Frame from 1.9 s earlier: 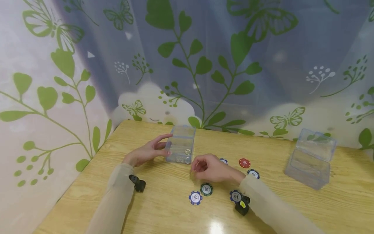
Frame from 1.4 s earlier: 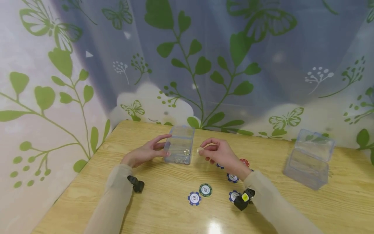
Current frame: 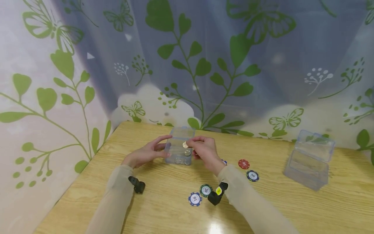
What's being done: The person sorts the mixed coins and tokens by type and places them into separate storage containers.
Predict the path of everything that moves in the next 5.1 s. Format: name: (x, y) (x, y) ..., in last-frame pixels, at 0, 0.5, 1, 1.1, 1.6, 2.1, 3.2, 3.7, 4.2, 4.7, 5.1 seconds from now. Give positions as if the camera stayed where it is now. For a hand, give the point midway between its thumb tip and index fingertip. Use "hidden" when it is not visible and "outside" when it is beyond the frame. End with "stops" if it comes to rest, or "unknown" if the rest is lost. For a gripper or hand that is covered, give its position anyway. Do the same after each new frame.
larger clear plastic box with hinged lid: (309, 162) (309, 162) (309, 162) (309, 162) (309, 162) (309, 162) (309, 162) (308, 161) (295, 163) stops
left hand: (172, 143) (172, 143) (172, 143) (172, 143) (173, 143) (167, 141) (188, 181) (205, 185) (210, 191) (206, 189) (205, 190)
right hand: (188, 140) (187, 141) (187, 142) (187, 143) (204, 148) (236, 145) (319, 152) (312, 164) (302, 166) stops

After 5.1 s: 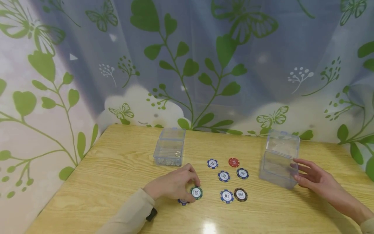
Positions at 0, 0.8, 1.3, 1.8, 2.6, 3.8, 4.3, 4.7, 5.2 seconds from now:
green poker chip: (196, 192) (198, 190) (201, 185) (210, 167) (232, 164) (260, 165) (267, 164) (277, 174) (277, 174)
left hand: (197, 191) (200, 189) (202, 183) (211, 166) (230, 162) (257, 162) (265, 161) (266, 164) (254, 157)

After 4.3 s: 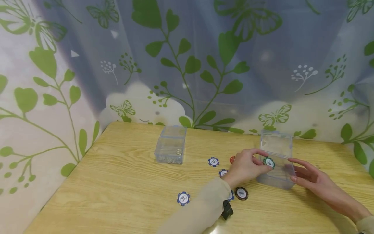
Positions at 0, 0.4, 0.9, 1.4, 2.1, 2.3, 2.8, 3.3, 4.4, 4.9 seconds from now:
green poker chip: (269, 163) (279, 172) stops
blue and white poker chip: (223, 174) (223, 174) (223, 174) (223, 174) (225, 175) (225, 175) (226, 173) (227, 172) (251, 158) (267, 164)
left hand: (267, 160) (268, 162) (256, 156) (231, 166) (224, 173) (224, 173) (224, 172) (226, 171) (248, 157) (265, 162)

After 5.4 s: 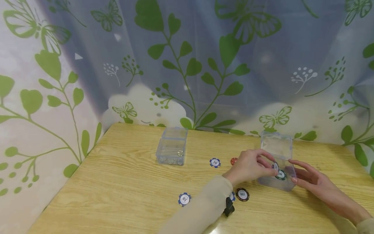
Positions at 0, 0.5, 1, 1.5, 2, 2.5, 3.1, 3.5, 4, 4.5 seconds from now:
blue and white poker chip: (275, 168) (278, 176) stops
blue and white poker chip: (185, 199) (185, 199) (185, 199) (185, 199) (185, 199) (185, 199) (184, 199) (184, 197) (184, 195) (188, 190)
left hand: (272, 166) (270, 167) (258, 164) (246, 163) (221, 173) (191, 187) (187, 196) (186, 196) (187, 194) (191, 186)

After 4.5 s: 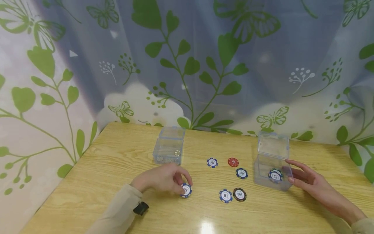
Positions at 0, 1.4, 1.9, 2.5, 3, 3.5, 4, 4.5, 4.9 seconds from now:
blue and white poker chip: (186, 190) (214, 171) (222, 174) (235, 173) (247, 171) (259, 166) (267, 164) (271, 165) (269, 169)
left hand: (188, 186) (213, 167) (221, 169) (234, 168) (245, 166) (256, 161) (263, 158) (267, 159) (266, 160)

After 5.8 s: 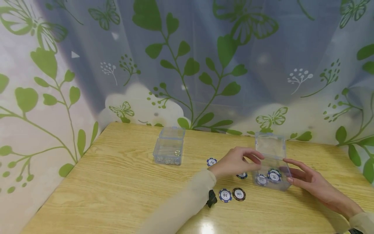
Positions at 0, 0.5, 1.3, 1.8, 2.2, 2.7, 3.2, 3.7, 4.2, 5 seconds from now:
blue and white poker chip: (226, 195) (226, 195) (224, 196) (224, 195) (224, 195) (226, 196) (226, 196) (227, 194) (226, 189) (231, 174)
left hand: (259, 161) (230, 182) (223, 195) (224, 193) (223, 195) (223, 193) (222, 193) (224, 191) (224, 185) (229, 171)

